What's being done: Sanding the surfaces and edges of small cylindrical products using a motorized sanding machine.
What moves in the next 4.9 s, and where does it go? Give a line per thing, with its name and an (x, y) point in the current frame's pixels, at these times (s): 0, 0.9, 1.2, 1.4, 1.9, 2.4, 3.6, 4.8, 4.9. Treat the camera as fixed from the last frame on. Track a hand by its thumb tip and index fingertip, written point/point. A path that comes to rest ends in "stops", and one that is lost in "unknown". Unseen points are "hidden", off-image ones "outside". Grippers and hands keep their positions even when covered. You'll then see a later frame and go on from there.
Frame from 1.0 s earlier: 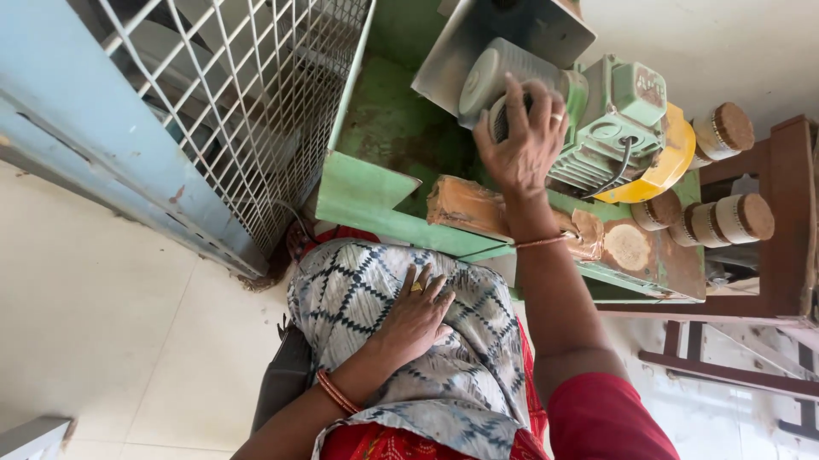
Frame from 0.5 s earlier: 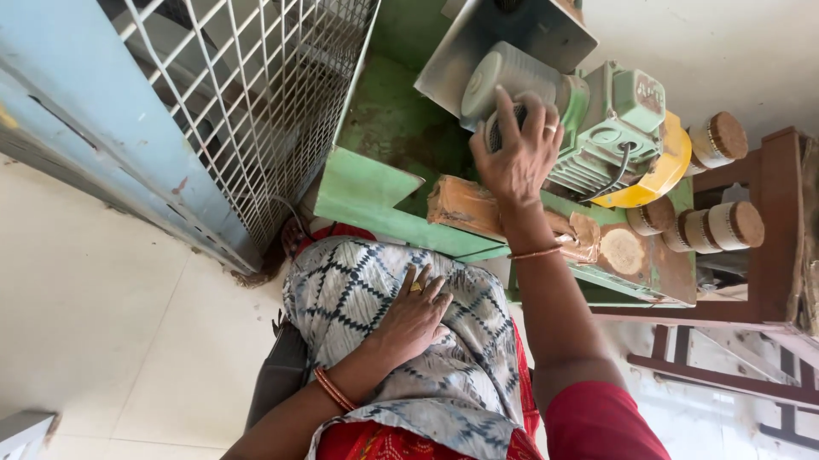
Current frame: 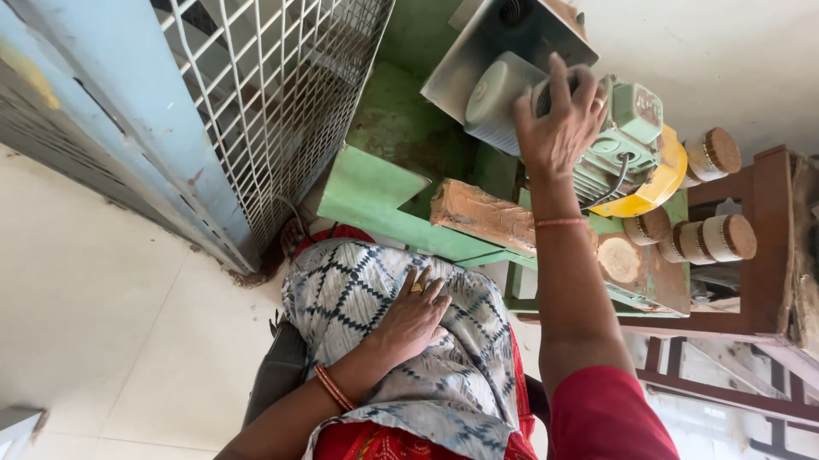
small dark-topped cylindrical product: (555, 100) (545, 77) (528, 106) (526, 124) (518, 125) (532, 93) (533, 104) (533, 96) (516, 128)
right hand: (531, 96)/(556, 59) (513, 79)/(534, 42) (502, 96)/(528, 64) (497, 127)/(518, 90) (489, 120)/(511, 83) (509, 89)/(534, 54) (507, 100)/(529, 67) (509, 95)/(531, 57) (487, 120)/(511, 85)

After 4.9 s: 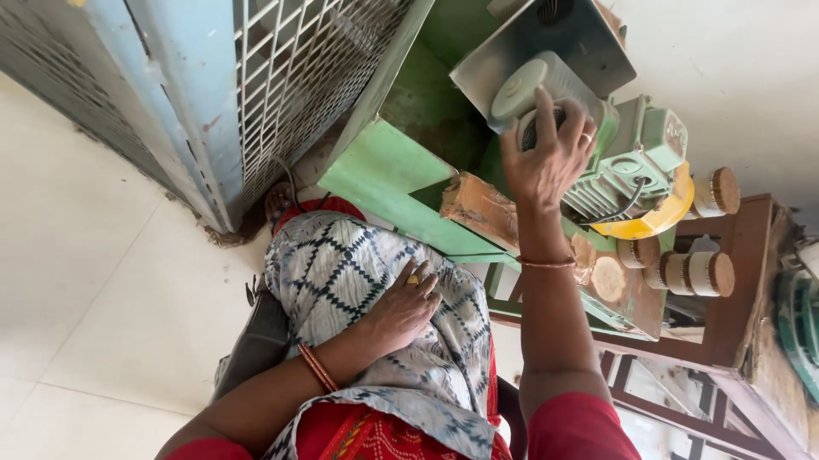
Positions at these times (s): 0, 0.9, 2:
small dark-topped cylindrical product: (541, 130) (595, 63) (597, 72)
right hand: (513, 117)/(545, 86) (569, 58)/(604, 17) (568, 68)/(604, 31)

